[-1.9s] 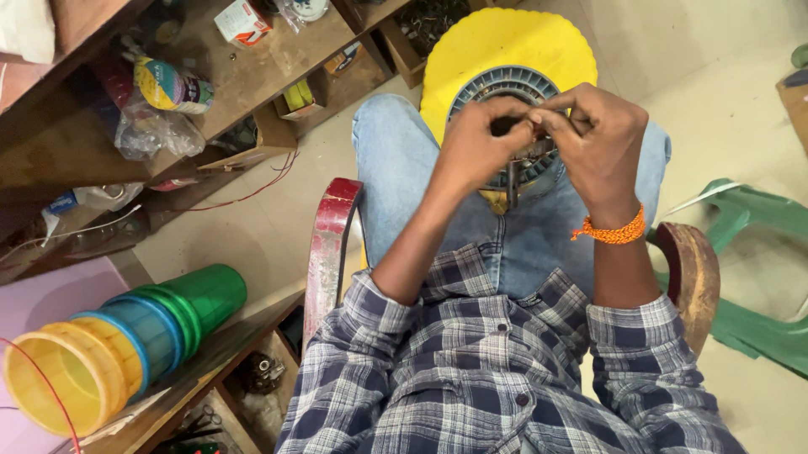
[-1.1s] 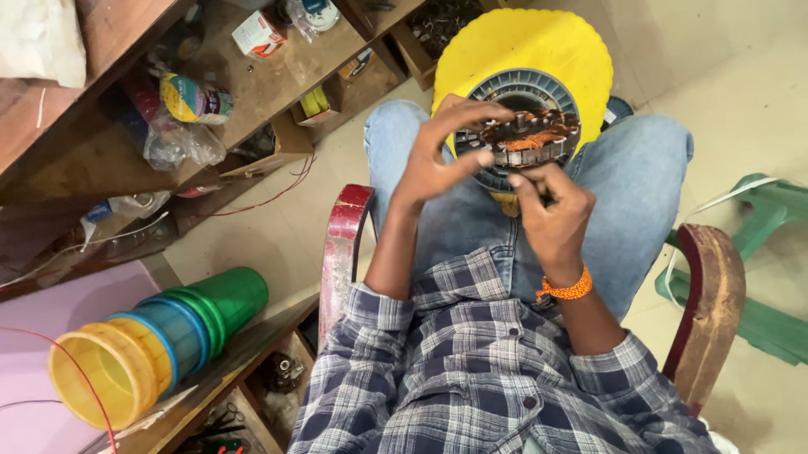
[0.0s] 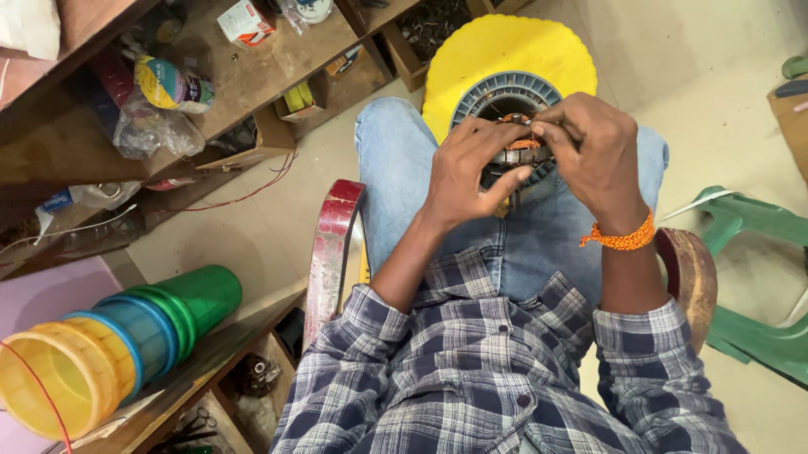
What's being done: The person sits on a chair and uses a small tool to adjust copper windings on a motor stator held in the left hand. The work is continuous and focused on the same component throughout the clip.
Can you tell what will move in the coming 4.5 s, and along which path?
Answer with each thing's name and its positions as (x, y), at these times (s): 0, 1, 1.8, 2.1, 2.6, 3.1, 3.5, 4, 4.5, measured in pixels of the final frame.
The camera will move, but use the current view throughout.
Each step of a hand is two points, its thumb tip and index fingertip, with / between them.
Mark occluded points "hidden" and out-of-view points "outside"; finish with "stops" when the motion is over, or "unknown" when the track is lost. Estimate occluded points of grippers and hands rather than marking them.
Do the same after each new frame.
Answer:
left hand: (530, 167)/(524, 126) (499, 146)/(509, 137) (527, 167)/(526, 130) (528, 167)/(523, 130) (530, 168)/(523, 129) (530, 167)/(523, 127) (532, 142)/(530, 121) (506, 142)/(509, 137) (505, 146)/(507, 135)
right hand: (541, 122)/(547, 118) (501, 175)/(509, 176) (566, 164)/(577, 168) (546, 137)/(557, 139) (545, 168)/(555, 166) (534, 117)/(546, 119) (538, 113)/(548, 112) (524, 149)/(535, 149) (503, 175)/(507, 177)

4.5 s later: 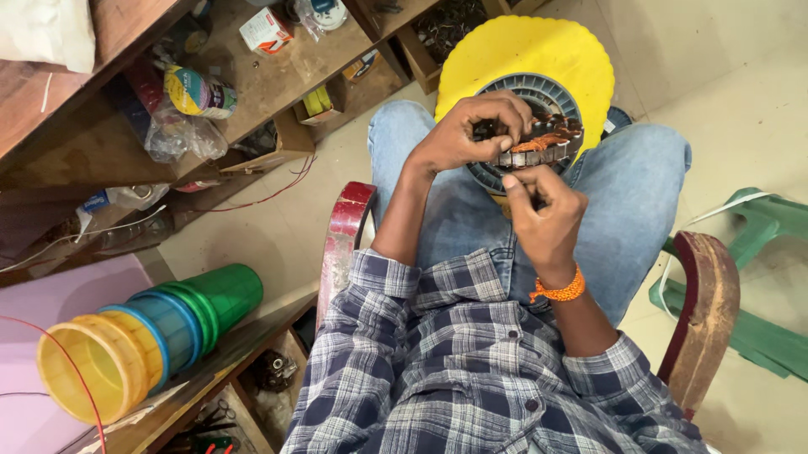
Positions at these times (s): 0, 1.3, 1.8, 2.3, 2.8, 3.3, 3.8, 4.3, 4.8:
left hand: (512, 148)/(514, 138) (534, 168)/(533, 120) (537, 168)/(524, 99) (542, 137)/(552, 117) (532, 142)/(542, 110) (507, 126)/(513, 122) (513, 149)/(529, 136) (507, 147)/(521, 135) (520, 175)/(523, 127)
right hand: (511, 177)/(515, 179) (547, 140)/(554, 136) (542, 129)/(553, 123) (543, 122)/(571, 118) (546, 120)/(565, 122) (536, 166)/(545, 162) (521, 166)/(528, 165) (512, 179)/(519, 181) (559, 191)/(563, 185)

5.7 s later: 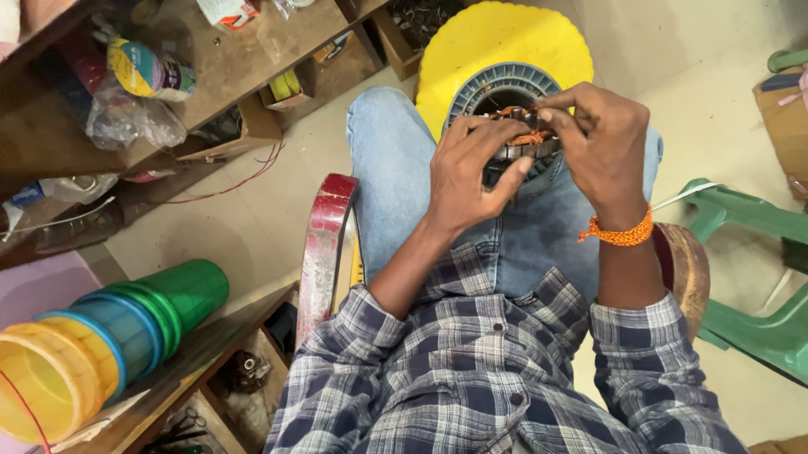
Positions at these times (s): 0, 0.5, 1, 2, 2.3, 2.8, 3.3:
motor stator with copper windings: (515, 136) (521, 135) (519, 133) (517, 145) (527, 133) (514, 155) (521, 151)
left hand: (533, 160)/(522, 124) (518, 129)/(526, 123) (501, 134)/(512, 128) (528, 158)/(521, 122) (530, 164)/(527, 126) stops
right hand: (549, 112)/(548, 106) (540, 142)/(550, 138) (521, 179)/(525, 179) (580, 186)/(575, 185) (563, 153)/(554, 151) (554, 132)/(552, 112) (544, 130)/(538, 112)

